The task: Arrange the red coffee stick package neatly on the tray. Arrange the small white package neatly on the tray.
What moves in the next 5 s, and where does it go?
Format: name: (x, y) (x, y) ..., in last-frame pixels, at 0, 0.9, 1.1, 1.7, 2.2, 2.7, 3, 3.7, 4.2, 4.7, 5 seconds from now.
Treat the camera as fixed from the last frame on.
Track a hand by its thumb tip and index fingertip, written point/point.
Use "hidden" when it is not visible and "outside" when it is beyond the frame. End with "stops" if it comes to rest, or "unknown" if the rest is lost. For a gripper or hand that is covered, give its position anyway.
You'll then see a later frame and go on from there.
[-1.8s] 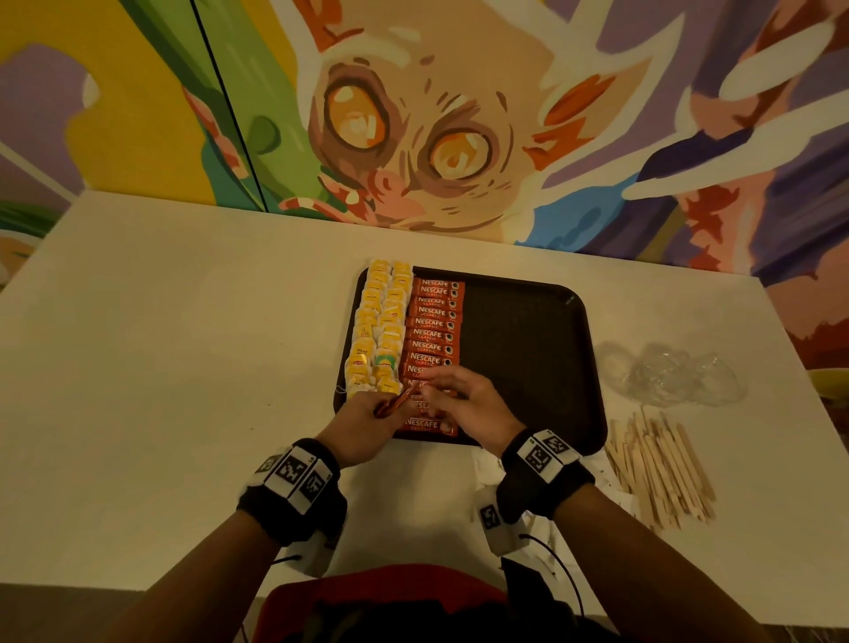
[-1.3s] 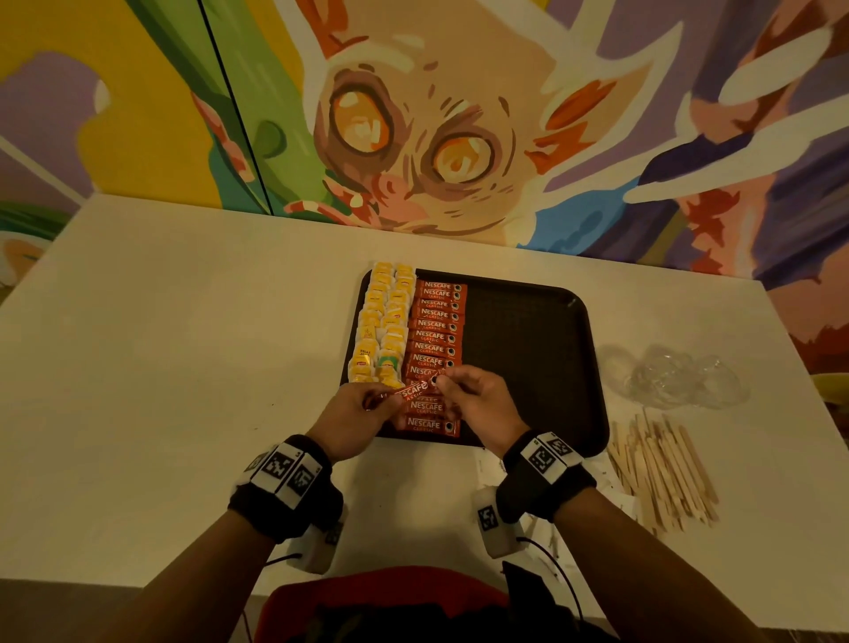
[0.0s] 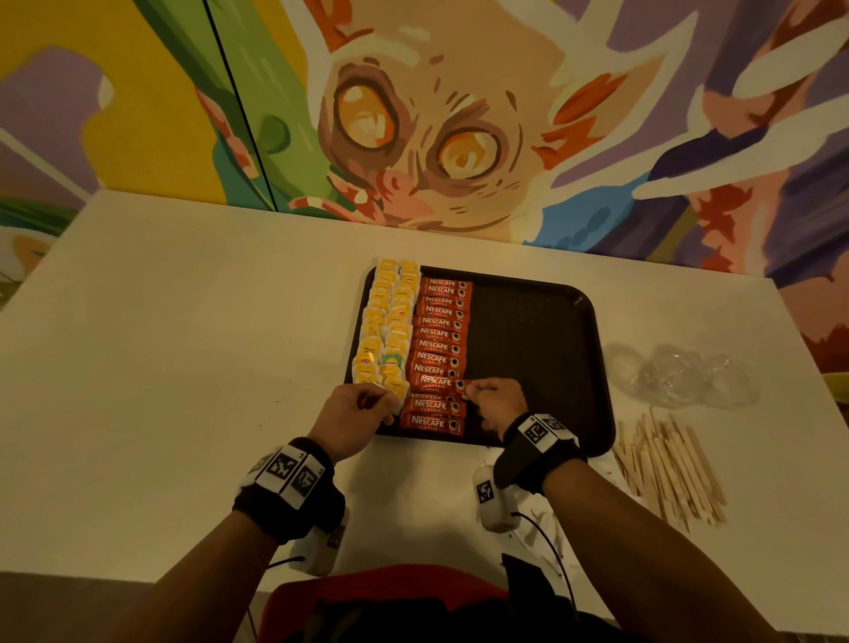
red Nescafe coffee stick: hidden (364, 449) (386, 412) (392, 373) (402, 374) (435, 368) (436, 378) (425, 357) stops
left hand: (397, 392)/(398, 403) (383, 371)/(399, 397) (366, 349)/(402, 368) (391, 370)/(398, 381) (393, 373)/(392, 372) (384, 362)/(391, 365) (392, 372)/(393, 376) (456, 412)/(461, 416) (548, 513)/(497, 450) (547, 514)/(516, 477) (536, 506)/(521, 488)
right hand: (464, 386)/(463, 386) (461, 385)/(467, 380) (426, 378)/(429, 376) (402, 395)/(403, 390) (434, 370)/(432, 363) (462, 365)/(460, 358) (458, 374)/(456, 367) (510, 389)/(509, 384) (577, 507)/(593, 464) (578, 493)/(584, 473) (579, 493)/(593, 468)

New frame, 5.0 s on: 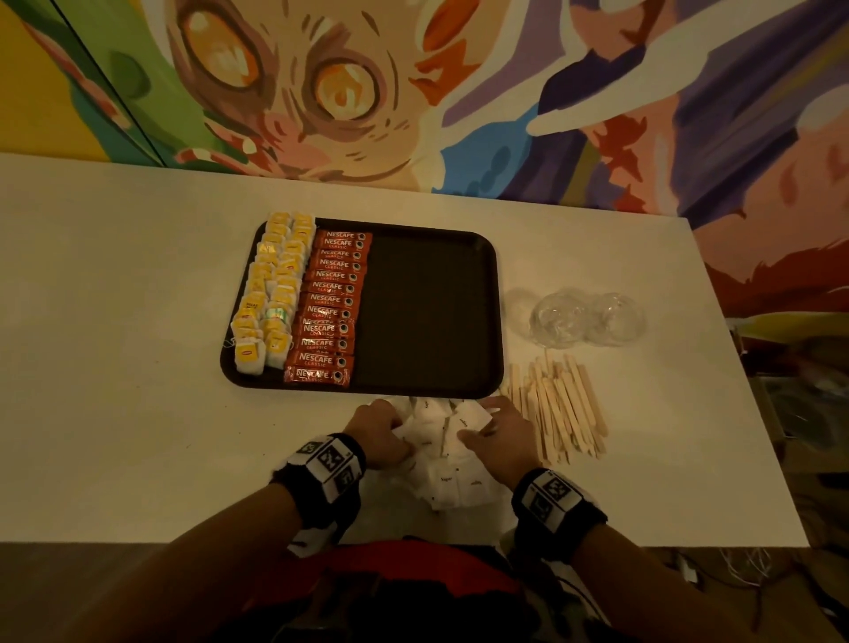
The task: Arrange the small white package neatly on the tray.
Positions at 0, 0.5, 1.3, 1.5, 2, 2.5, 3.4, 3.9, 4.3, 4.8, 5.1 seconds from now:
bunch of white sugar packets: (419, 424) (391, 398) (383, 371) (376, 364) (361, 361) (340, 345) (326, 337) (322, 347) (323, 348) (331, 342) (335, 347)
white sugar packet: hidden hidden hidden hidden hidden (375, 333) (391, 256) (390, 249) (385, 251) stops
left hand: (414, 447)/(405, 431) (383, 398)/(389, 399) (366, 345)/(374, 339) (355, 335)/(360, 330) (340, 322)/(349, 318) (340, 308)/(337, 295) (304, 279)/(304, 272) (303, 285)/(302, 277) (306, 284)/(302, 275) (317, 278)/(314, 268) (327, 286)/(327, 273)
right hand: (459, 432)/(475, 408) (474, 404)/(479, 403) (392, 357)/(399, 343) (377, 351)/(390, 332) (357, 345)/(360, 323) (380, 304)/(367, 300) (402, 256)/(407, 251) (399, 248)/(404, 250) (393, 259)/(399, 257) (370, 238)/(369, 236) (327, 270)/(326, 265)

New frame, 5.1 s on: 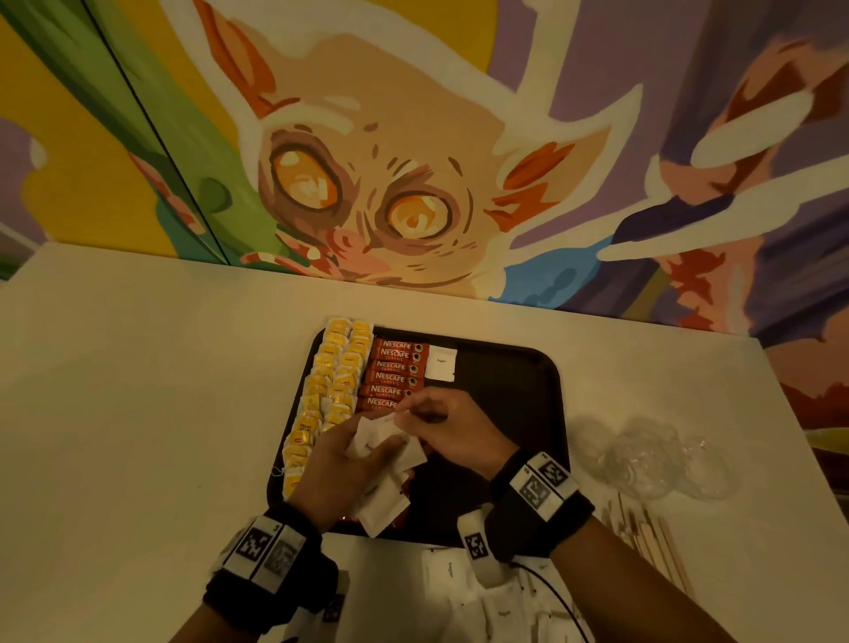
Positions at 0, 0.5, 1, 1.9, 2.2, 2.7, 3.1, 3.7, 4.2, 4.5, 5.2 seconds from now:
bunch of white sugar packets: (383, 469) (372, 488) (371, 485) (389, 465) (386, 442) (381, 438) (383, 444) (371, 433) (342, 441) (348, 457) (345, 453)
white sugar packet: (398, 439) (434, 464) (434, 484) (436, 428) (470, 370) stops
white sugar packet: hidden hidden hidden hidden hidden hidden hidden hidden (389, 471) (410, 455) (429, 423)
left hand: (397, 436)/(396, 418) (384, 449)/(387, 435) (390, 445)/(392, 428) (403, 424)/(397, 418) (399, 404)/(391, 399) (394, 401)/(389, 396) (395, 407)/(389, 401) (367, 393)/(359, 389) (350, 412)/(345, 408) (366, 425)/(365, 417) (360, 424)/(353, 417)
right hand: (397, 415)/(394, 407) (434, 446)/(430, 428) (426, 472)/(418, 462) (446, 427)/(441, 418) (476, 374)/(479, 366) (472, 372)/(478, 371) (476, 371)/(482, 372) (398, 411)/(408, 411) (398, 467)/(403, 451) (416, 455)/(425, 444) (439, 426)/(442, 413)

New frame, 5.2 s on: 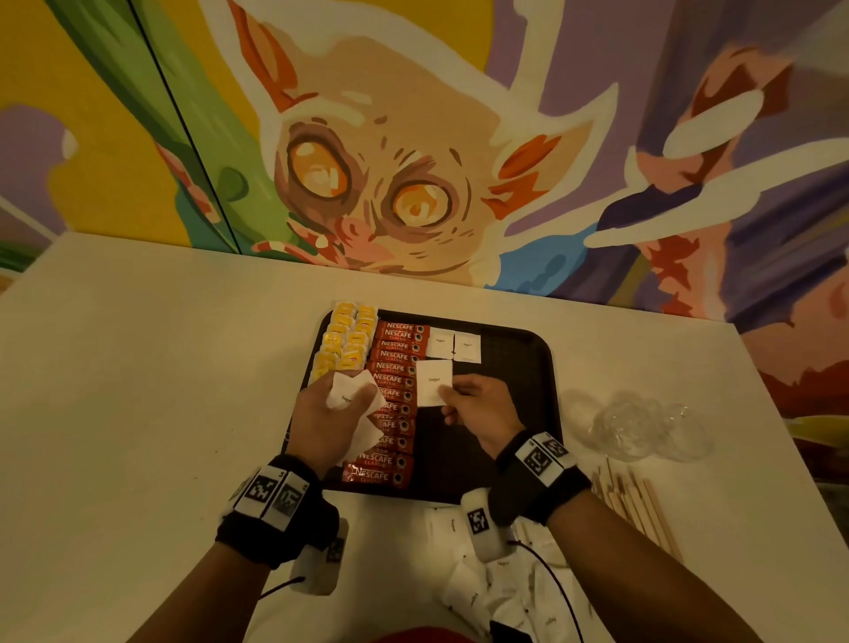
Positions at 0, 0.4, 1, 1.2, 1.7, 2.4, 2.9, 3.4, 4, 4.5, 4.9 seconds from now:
bunch of white sugar packets: (358, 410) (349, 413) (355, 409) (356, 409) (356, 410) (375, 420) (369, 440) (378, 448) (383, 442) (377, 437) (379, 434)
white sugar packet: hidden hidden hidden hidden hidden hidden (413, 410) (427, 420) (421, 438) (464, 390) (474, 375)
left hand: (371, 383)/(365, 378) (363, 388)/(356, 381) (367, 385)/(357, 377) (368, 387)/(358, 379) (369, 386)/(361, 377) (383, 380)/(392, 375) (379, 400)/(389, 396) (405, 417)/(401, 420) (405, 411)/(404, 417) (394, 400)/(387, 403) (395, 402)/(388, 401)
right hand: (442, 390)/(445, 381) (448, 383)/(456, 380) (445, 384)/(456, 391) (443, 384)/(454, 392) (445, 382)/(459, 386) (392, 392)/(391, 388) (432, 407)/(426, 403) (448, 404)/(441, 402) (430, 417)/(424, 414) (468, 399)/(476, 388) (481, 382)/(487, 377)

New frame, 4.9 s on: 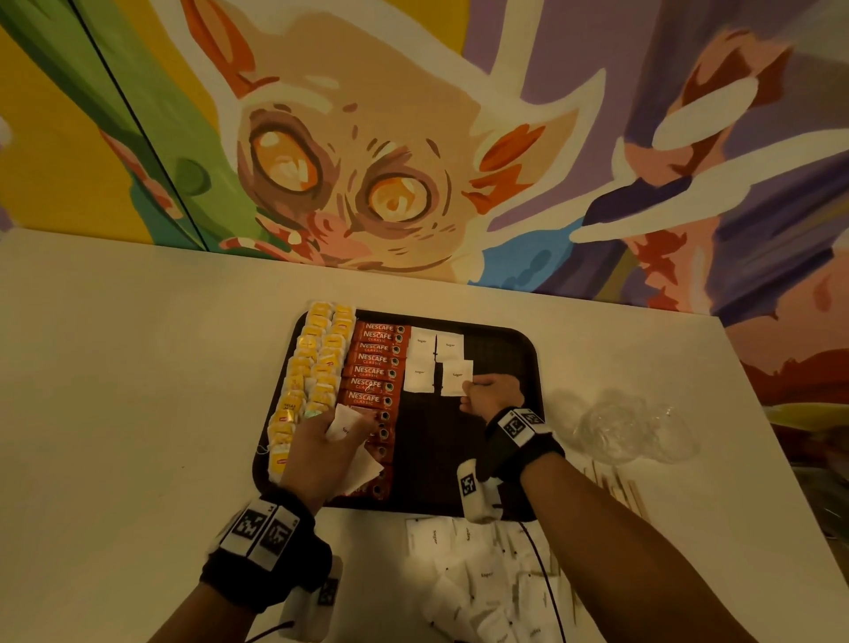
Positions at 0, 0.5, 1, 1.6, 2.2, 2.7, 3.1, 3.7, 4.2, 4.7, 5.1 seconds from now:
bunch of white sugar packets: (354, 448) (353, 444) (354, 443) (365, 458) (349, 531) (357, 515) (354, 509) (337, 513) (335, 511) (344, 499) (359, 492)
white sugar packet: hidden hidden hidden (368, 440) (391, 479) (387, 457) (398, 434) (418, 404) (417, 406) stops
left hand: (371, 413)/(364, 413) (368, 409)/(363, 415) (366, 407)/(365, 413) (398, 450)/(384, 435) (390, 468)/(387, 478) (376, 438)/(387, 447) (361, 436)/(378, 442) (341, 439)/(360, 453) (338, 436)/(359, 451) (342, 430)/(363, 438) (340, 411)/(375, 427)
right hand: (464, 385)/(471, 379) (458, 387)/(458, 387) (450, 392)/(459, 388) (379, 408)/(378, 406) (395, 451)/(390, 447) (395, 470)/(391, 459) (410, 450)/(405, 438) (426, 412)/(434, 405) (423, 414)/(431, 417) (421, 412)/(426, 427) (367, 462)/(378, 460)

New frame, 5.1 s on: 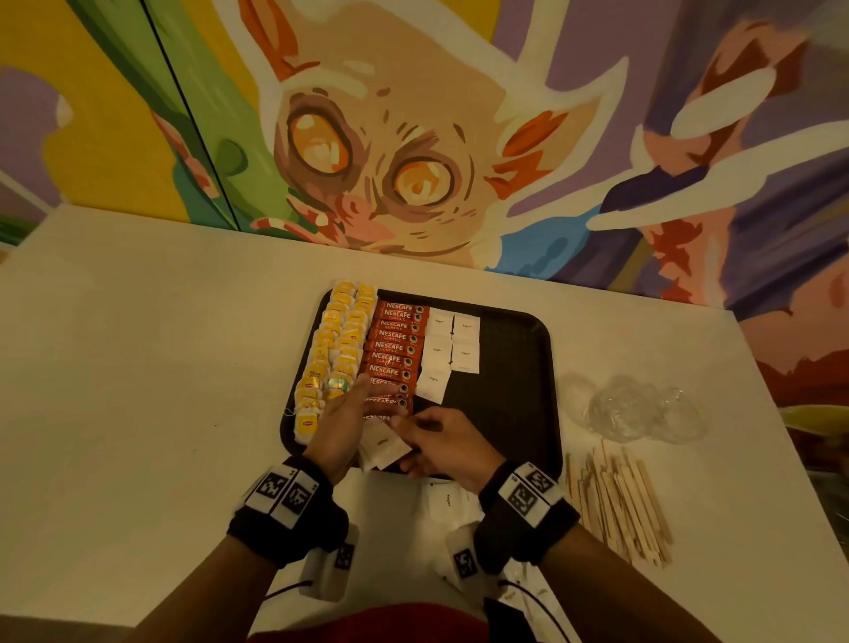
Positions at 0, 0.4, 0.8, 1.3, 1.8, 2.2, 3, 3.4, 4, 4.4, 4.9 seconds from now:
bunch of white sugar packets: (382, 447) (399, 437) (408, 433) (385, 428) (396, 432) (400, 428) (395, 427) (389, 425) (393, 414) (412, 415) (414, 433)
white sugar packet: hidden hidden (430, 427) (461, 413) (471, 407) (463, 384) (456, 389) (461, 379) stops
left hand: (367, 372)/(398, 389) (395, 422)/(401, 386) (403, 444)/(401, 402) (391, 433)/(381, 401) (395, 428)/(382, 409) (407, 426)/(402, 404) (404, 424)/(398, 405) (396, 424)/(390, 406) (387, 407)/(385, 398) (394, 413)/(394, 410) (395, 435)/(401, 431)
right hand: (390, 421)/(398, 422) (409, 432)/(411, 420) (432, 423)/(432, 411) (469, 410)/(465, 394) (479, 400)/(477, 385) (474, 372)/(474, 362) (455, 371)/(460, 363) (434, 394)/(436, 363) (426, 383)/(423, 375) (419, 405)/(413, 400) (414, 439)/(414, 425)

